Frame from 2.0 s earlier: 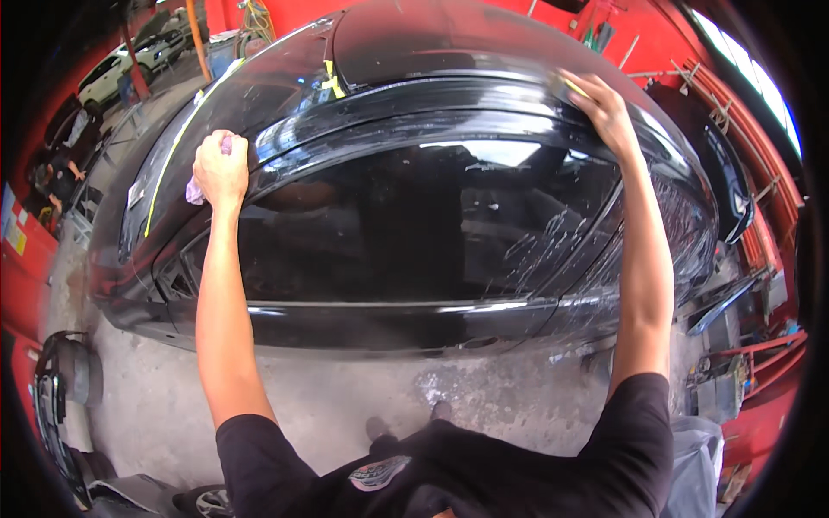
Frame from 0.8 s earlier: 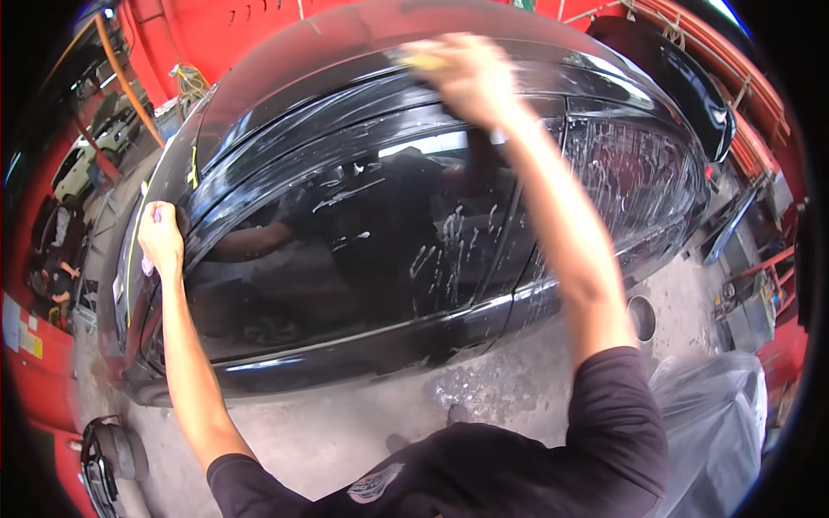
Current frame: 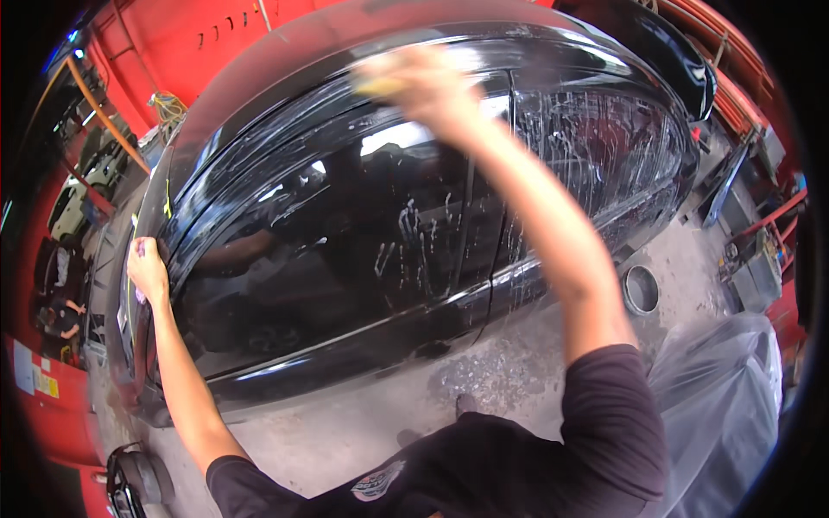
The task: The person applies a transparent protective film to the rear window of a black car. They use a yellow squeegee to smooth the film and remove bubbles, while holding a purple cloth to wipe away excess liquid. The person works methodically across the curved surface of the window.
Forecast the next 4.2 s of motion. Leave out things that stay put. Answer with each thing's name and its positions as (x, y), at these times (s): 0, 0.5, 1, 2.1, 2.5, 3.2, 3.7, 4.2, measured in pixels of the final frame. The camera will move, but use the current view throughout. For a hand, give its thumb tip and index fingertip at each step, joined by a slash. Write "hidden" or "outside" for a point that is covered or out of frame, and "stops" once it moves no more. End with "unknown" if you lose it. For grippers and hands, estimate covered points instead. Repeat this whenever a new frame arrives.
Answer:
purple cloth: (140, 285) (137, 287) (138, 289) (137, 270) (131, 267) (136, 273) (142, 287) (147, 292)
sanding block wrapped in gray and yellow sandpaper: (378, 80) (420, 79) (366, 89) (561, 56) (518, 54) (455, 38) (450, 35) (420, 41)
right hand: (393, 90)/(373, 78) (427, 87)/(411, 71) (390, 88)/(359, 75) (566, 61)/(562, 43) (516, 62)/(504, 41) (447, 44)/(438, 31) (444, 41)/(432, 22) (423, 53)/(414, 35)

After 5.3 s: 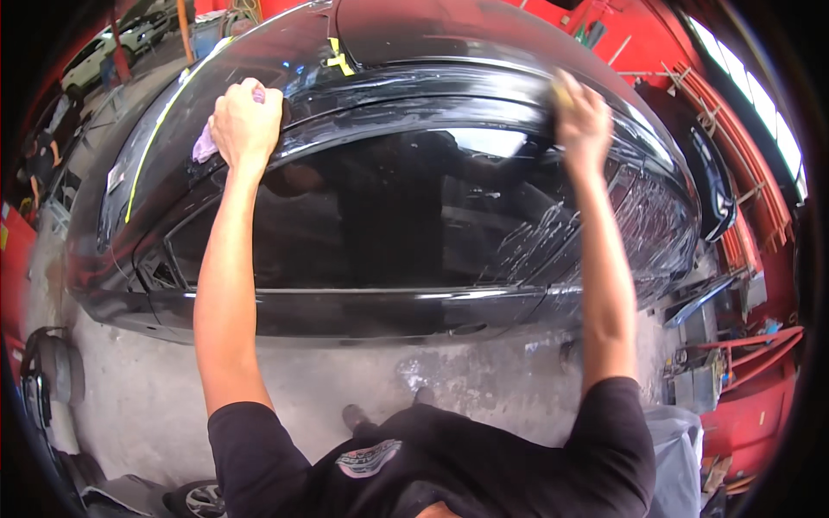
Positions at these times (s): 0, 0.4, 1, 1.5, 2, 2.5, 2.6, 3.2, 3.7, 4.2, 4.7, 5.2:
purple cloth: (207, 141) (208, 139) (210, 140) (204, 144) (203, 144) (202, 140) (201, 143) (204, 142) (212, 138) (208, 141) (207, 142) (191, 155)
sanding block wrapped in gray and yellow sandpaper: (561, 93) (569, 101) (550, 100) (586, 107) (620, 125) (636, 132) (562, 96) (418, 76) (367, 90) (421, 69) (483, 61) (571, 85)
left hand: (270, 91)/(257, 92) (270, 89)/(259, 89) (274, 90)/(262, 90) (258, 93)/(249, 92) (251, 97)/(242, 95) (247, 95)/(239, 95) (245, 94)/(237, 94) (261, 92)/(251, 89) (277, 88)/(266, 90) (271, 89)/(262, 89) (269, 93)/(260, 91) (238, 106)/(232, 105)
right hand: (557, 95)/(555, 77) (542, 106)/(541, 85) (550, 99)/(553, 79) (581, 111)/(590, 98) (606, 127)/(604, 114) (632, 137)/(635, 125) (562, 104)/(560, 91) (428, 92)/(417, 68) (380, 99)/(367, 86) (434, 83)/(419, 65) (477, 73)/(474, 54) (565, 86)/(566, 68)

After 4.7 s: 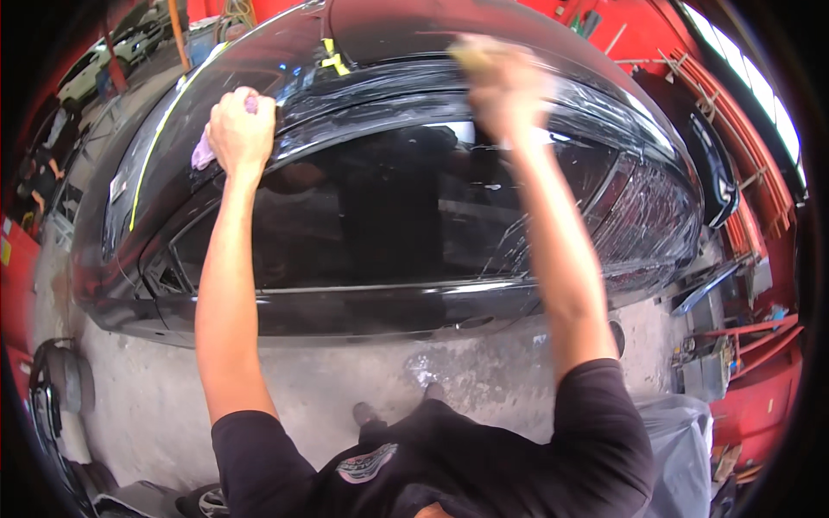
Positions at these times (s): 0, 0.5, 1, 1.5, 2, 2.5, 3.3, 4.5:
purple cloth: (205, 150) (190, 164) (185, 169) (212, 137) (208, 137) (211, 140) (205, 139) (614, 112)
sanding block wrapped in gray and yellow sandpaper: (471, 54) (562, 73) (599, 84) (624, 102) (627, 114) (623, 116) (496, 81) (512, 354)
left hand: (263, 98)/(254, 97) (233, 113)/(227, 112) (219, 121)/(215, 119) (258, 89)/(251, 90) (250, 91)/(243, 90) (258, 89)/(251, 89) (248, 86)/(239, 84) (641, 157)/(644, 138)
right hand: (467, 67)/(463, 48) (555, 74)/(556, 57) (597, 85)/(596, 78) (621, 102)/(625, 96) (616, 111)/(615, 102) (623, 120)/(625, 107) (495, 98)/(495, 70) (510, 358)/(509, 352)

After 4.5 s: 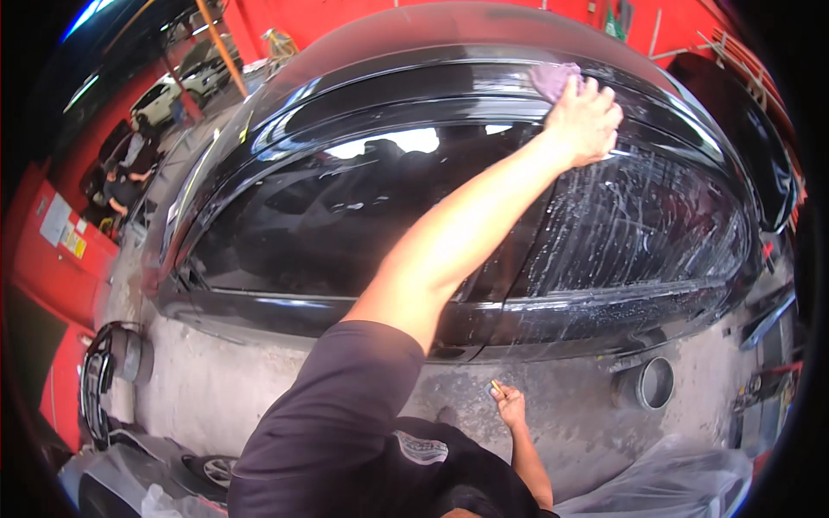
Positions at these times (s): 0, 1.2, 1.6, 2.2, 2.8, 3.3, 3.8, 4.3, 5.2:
purple cloth: (554, 83) (286, 151) (362, 122) (255, 168) (240, 182) (323, 128) (510, 99) (305, 145) (393, 316)
sanding block wrapped in gray and yellow sandpaper: (496, 387) (470, 372) (458, 359) (469, 374) (448, 364) (476, 369) (522, 387) (500, 352) (438, 307)
left hand: (611, 133)/(611, 105) (355, 143)/(344, 118) (423, 143)/(424, 120) (310, 140)/(306, 132) (289, 143)/(285, 144) (396, 105)/(389, 102) (582, 128)/(579, 114) (368, 120)/(359, 108) (408, 287)/(409, 283)
right hand: (491, 391)/(495, 384) (467, 377)/(473, 366) (456, 363)/(461, 349) (467, 375)/(473, 362) (447, 367)/(455, 354) (475, 376)/(483, 362) (522, 390)/(527, 379) (500, 353)/(502, 339) (455, 278)/(426, 281)

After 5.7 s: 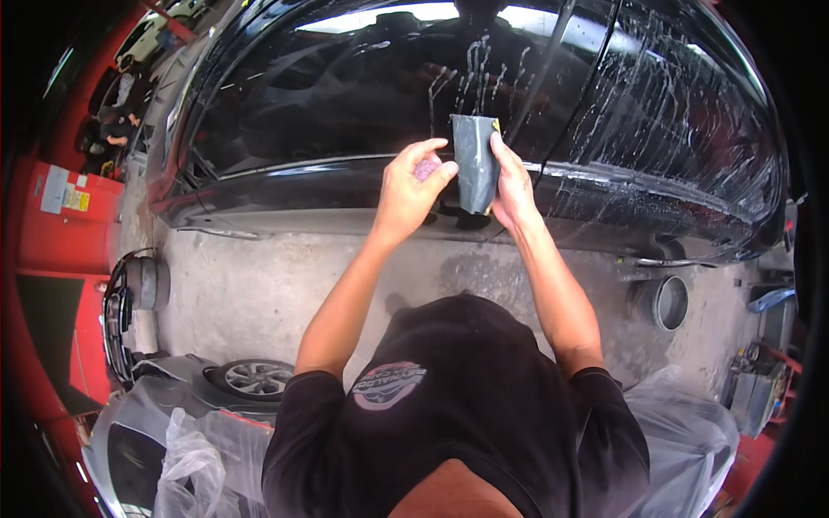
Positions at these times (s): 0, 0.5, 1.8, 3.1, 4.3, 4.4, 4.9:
purple cloth: (426, 170) (456, 196) (408, 195) hidden outside stops
sanding block wrapped in gray and yellow sandpaper: (475, 162) (472, 172) (465, 171) (531, 345) (666, 289) (698, 259) hidden
left hand: (451, 168)/(444, 143) (482, 217)/(456, 153) (430, 194)/(428, 180) outside outside outside (687, 0)/outside
right hand: (498, 135)/(469, 136) (481, 162)/(474, 142) (490, 170)/(476, 145) (538, 343)/(546, 343) (677, 290)/(680, 286) (704, 264)/(713, 262) unknown

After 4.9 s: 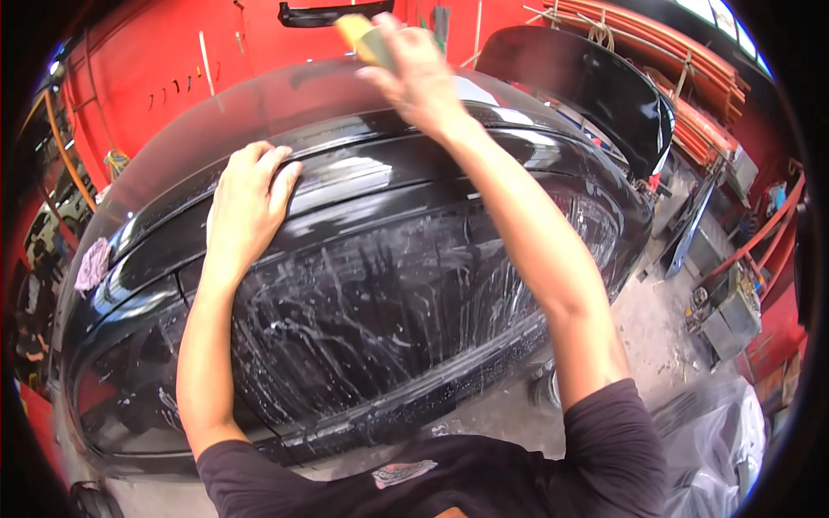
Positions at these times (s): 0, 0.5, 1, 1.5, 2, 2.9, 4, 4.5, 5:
sanding block wrapped in gray and yellow sandpaper: (368, 41) (352, 96) (352, 96) (352, 96) (352, 96) hidden hidden hidden hidden
gray sandpaper sheet with yellow printed back: hidden (442, 86) (451, 62) (551, 128) (557, 238) (549, 323) (555, 330) stops
left hand: (295, 168)/(283, 154) (293, 169)/(283, 157) (274, 169)/(259, 155) (503, 165)/(453, 122) (552, 254)/(537, 240) (544, 327)/(533, 313) (546, 329)/(536, 315) stops
right hand: (366, 71)/(381, 20) (459, 95)/(454, 79) (480, 60)/(479, 57) (614, 133)/(603, 121) (590, 246)/(577, 232) (559, 285)/(552, 280) (573, 290)/(561, 286) stops

